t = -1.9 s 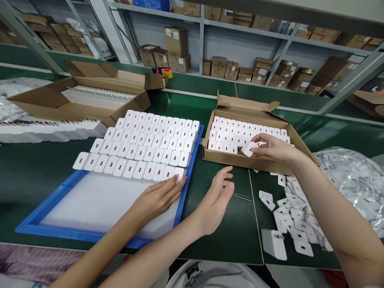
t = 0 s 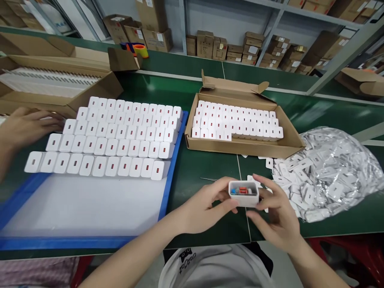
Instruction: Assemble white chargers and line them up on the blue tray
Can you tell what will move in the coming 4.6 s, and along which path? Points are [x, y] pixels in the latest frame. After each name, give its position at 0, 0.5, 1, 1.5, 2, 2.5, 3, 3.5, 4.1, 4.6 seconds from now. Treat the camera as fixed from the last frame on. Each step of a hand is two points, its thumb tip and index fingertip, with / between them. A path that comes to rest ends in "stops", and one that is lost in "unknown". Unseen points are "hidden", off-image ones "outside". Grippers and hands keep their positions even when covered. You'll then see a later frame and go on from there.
white charger body with circuit board: [244, 193] [248, 199] [245, 199] [234, 203] [229, 194] [223, 181] [226, 190] [219, 193] [229, 190] [232, 184]
white charger cover plate: [255, 187] [255, 187] [255, 187] [255, 187] [255, 187] [255, 183] [230, 189] [230, 191] [230, 192] [234, 191]
left hand: [241, 199]/[247, 192] [242, 211]/[246, 189] [239, 206]/[245, 187] [239, 204]/[245, 191] [235, 188]/[238, 187] [220, 167]/[231, 172] [226, 171]/[237, 182] [226, 174]/[237, 182] [226, 179]/[238, 179] [230, 189]/[234, 170]
right hand: [251, 213]/[254, 207] [254, 206]/[258, 195] [250, 207]/[242, 198] [242, 213]/[240, 198] [246, 201]/[255, 172] [258, 188]/[256, 183] [243, 197]/[236, 197] [234, 208]/[221, 194] [235, 193]/[234, 176] [240, 189]/[239, 175]

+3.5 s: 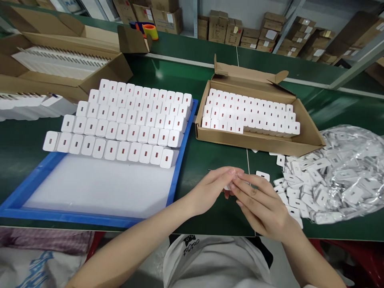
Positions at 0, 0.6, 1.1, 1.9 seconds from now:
white charger body with circuit board: [229, 186] [241, 184] [244, 179] [254, 129]
white charger cover plate: [241, 185] [240, 186] [245, 186] [254, 131]
left hand: [240, 168]/[248, 176] [239, 172]/[250, 173] [242, 183]/[246, 163] [232, 172]/[240, 158]
right hand: [244, 202]/[234, 188] [247, 188]/[246, 170] [252, 184]/[253, 170] [253, 126]/[252, 127]

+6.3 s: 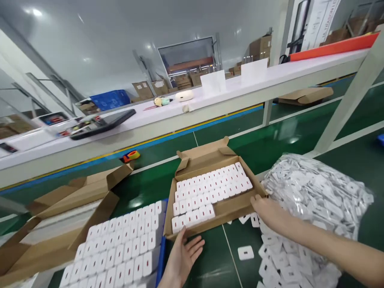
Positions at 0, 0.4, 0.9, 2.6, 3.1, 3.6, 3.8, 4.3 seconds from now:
open cardboard box of chargers: [212, 194] [210, 188] [227, 167] [247, 153] stops
left hand: [186, 227]/[186, 236] [189, 220]/[191, 221] [209, 177]/[212, 180] outside outside outside outside outside
right hand: [264, 206]/[255, 204] [251, 201]/[252, 197] [256, 168]/[258, 165] [351, 267]/[325, 257] outside outside/[142, 279] outside/[141, 280] outside/[139, 285]

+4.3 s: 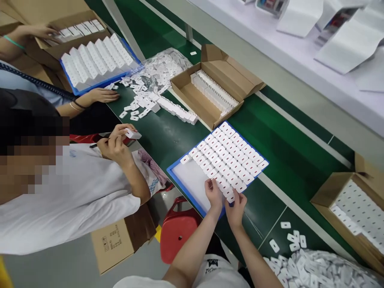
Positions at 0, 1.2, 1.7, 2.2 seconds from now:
row of white chargers: [224, 187] [225, 190] [246, 203] outside
left hand: [213, 179]/[213, 179] [216, 179]/[216, 181] [237, 191]/[234, 192] [382, 244]/[371, 239]
right hand: [228, 198]/[234, 191] [226, 203]/[231, 196] [245, 215]/[250, 208] outside

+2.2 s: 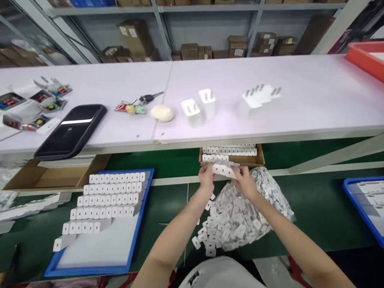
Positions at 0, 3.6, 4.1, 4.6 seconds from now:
pair of white chargers: [94, 227] [98, 227] [98, 227] [94, 249]
left hand: [209, 162]/[210, 163] [105, 225]/[96, 227] [103, 225]/[96, 226] [98, 247]/[89, 244]

